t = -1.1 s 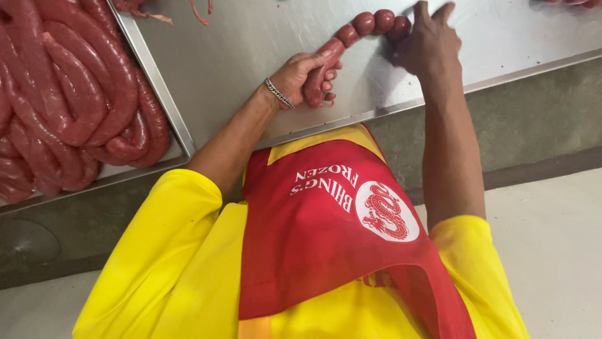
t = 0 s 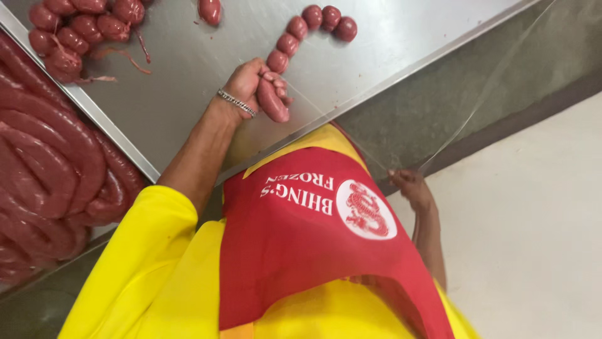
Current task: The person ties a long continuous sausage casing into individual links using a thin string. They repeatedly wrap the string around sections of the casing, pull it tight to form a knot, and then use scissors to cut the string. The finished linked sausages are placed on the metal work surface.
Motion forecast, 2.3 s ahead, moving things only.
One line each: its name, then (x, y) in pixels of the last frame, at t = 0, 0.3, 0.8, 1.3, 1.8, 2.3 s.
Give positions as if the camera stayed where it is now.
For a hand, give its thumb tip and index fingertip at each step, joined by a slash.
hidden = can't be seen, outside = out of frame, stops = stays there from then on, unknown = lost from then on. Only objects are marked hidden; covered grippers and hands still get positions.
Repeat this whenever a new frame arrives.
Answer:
partly linked red sausage: (288, 44) (286, 56) (283, 51) (273, 47) (277, 45) (279, 44)
thin white string: (414, 171) (429, 160) (321, 79) (373, 100) (436, 124) (448, 84)
left hand: (273, 65)/(270, 75) (279, 69)/(279, 78) (279, 63)/(282, 72) (268, 59)/(272, 70) (273, 59)/(275, 69) (276, 58)/(277, 69)
right hand: (401, 175)/(399, 177) (431, 158)/(427, 151) (335, 34)/outside (313, 104)/(308, 65) (457, 102)/(474, 86) (495, 97)/(485, 97)

